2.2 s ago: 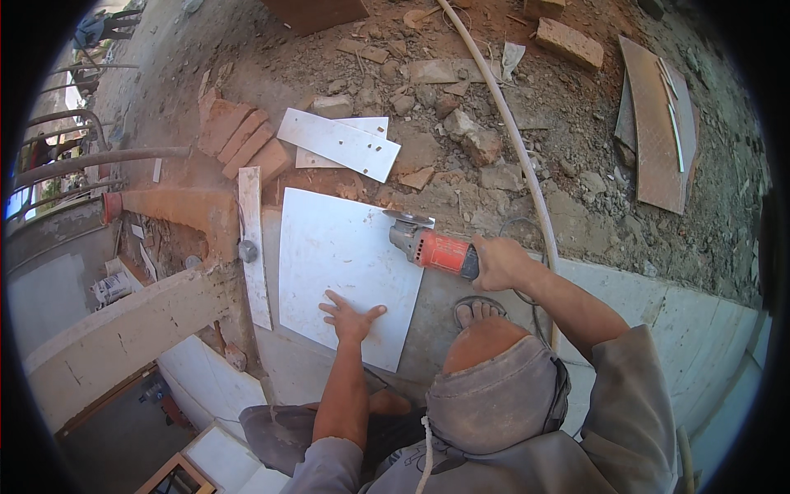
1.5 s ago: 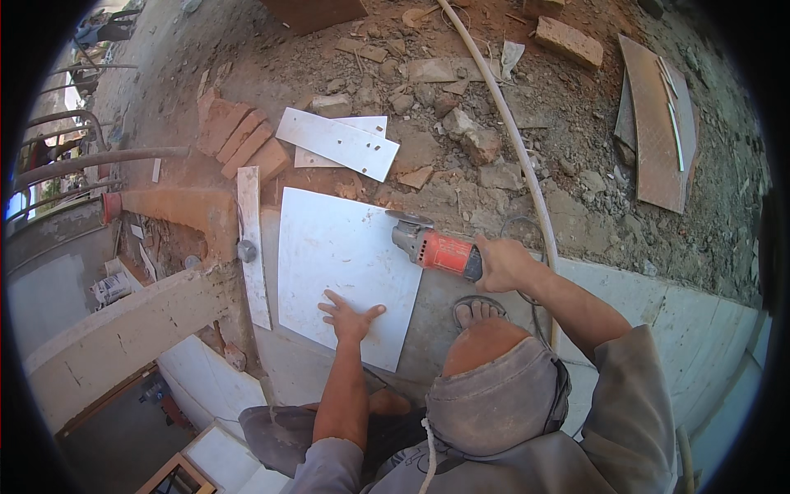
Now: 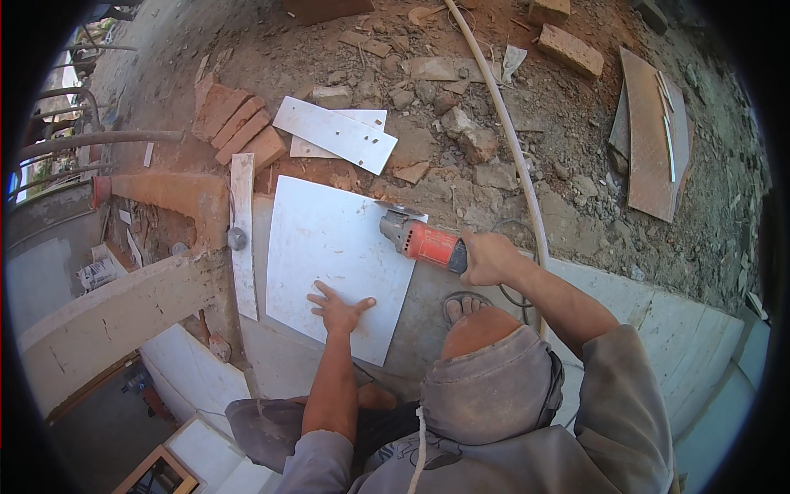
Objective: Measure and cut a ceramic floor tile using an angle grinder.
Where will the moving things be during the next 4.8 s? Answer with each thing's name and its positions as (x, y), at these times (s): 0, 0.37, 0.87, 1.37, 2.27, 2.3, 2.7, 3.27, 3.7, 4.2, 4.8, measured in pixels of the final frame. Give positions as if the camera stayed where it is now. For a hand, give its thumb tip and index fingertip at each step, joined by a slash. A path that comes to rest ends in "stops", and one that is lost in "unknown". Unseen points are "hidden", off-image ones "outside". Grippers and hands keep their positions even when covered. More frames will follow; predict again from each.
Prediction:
red angle grinder: (428, 245) (432, 244) (421, 240) (397, 230) (336, 208) (333, 206) (309, 202) (342, 213) (395, 232) (427, 243) (425, 241)
right hand: (470, 273)/(472, 245) (474, 275)/(476, 245) (463, 272)/(467, 242) (439, 264)/(444, 231) (376, 240)/(383, 208) (373, 238)/(380, 208) (345, 230)/(354, 207) (385, 242)/(390, 216) (437, 267)/(442, 235) (471, 276)/(473, 244) (468, 273)/(472, 245)

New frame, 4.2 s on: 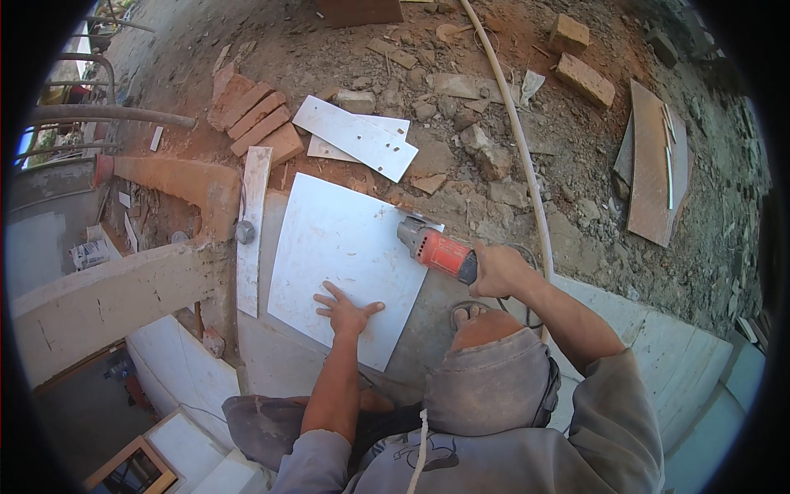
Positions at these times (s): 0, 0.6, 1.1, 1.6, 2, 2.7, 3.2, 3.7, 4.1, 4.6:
red angle grinder: (441, 252) (438, 249) (452, 256) (442, 232) (426, 234) (415, 228) (485, 227) (479, 222) (439, 184) (414, 185)
right hand: (481, 286)/(484, 256) (478, 283)/(482, 257) (488, 292)/(494, 265) (459, 287)/(475, 255) (445, 288)/(465, 254) (432, 278)/(454, 250) (474, 268)/(497, 241) (471, 262)/(490, 236) (437, 220)/(448, 195) (417, 224)/(433, 194)

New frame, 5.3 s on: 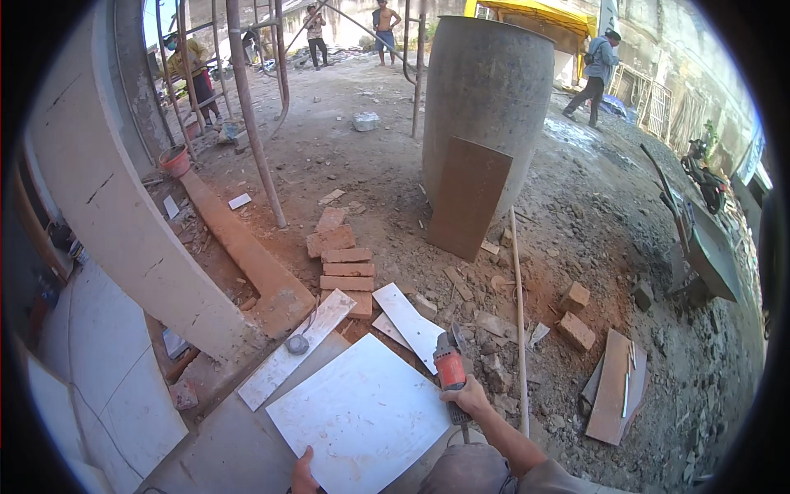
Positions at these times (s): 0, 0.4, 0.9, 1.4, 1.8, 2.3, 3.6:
red angle grinder: (451, 370) (446, 378) (426, 374) (355, 381) (360, 378) (348, 384) (143, 406)
large square white ceramic tile: (363, 416) (344, 420) (281, 440) (230, 463) (230, 470) (221, 484) hidden
left hand: (314, 444)/(324, 440) (289, 440)/(286, 427) (203, 470)/(204, 452) outside outside outside unknown
right hand: (442, 396)/(460, 384) (437, 403)/(448, 395) (426, 399)/(421, 392) (359, 414)/(358, 400) (366, 405)/(377, 384) (355, 406)/(364, 388) (142, 483)/outside

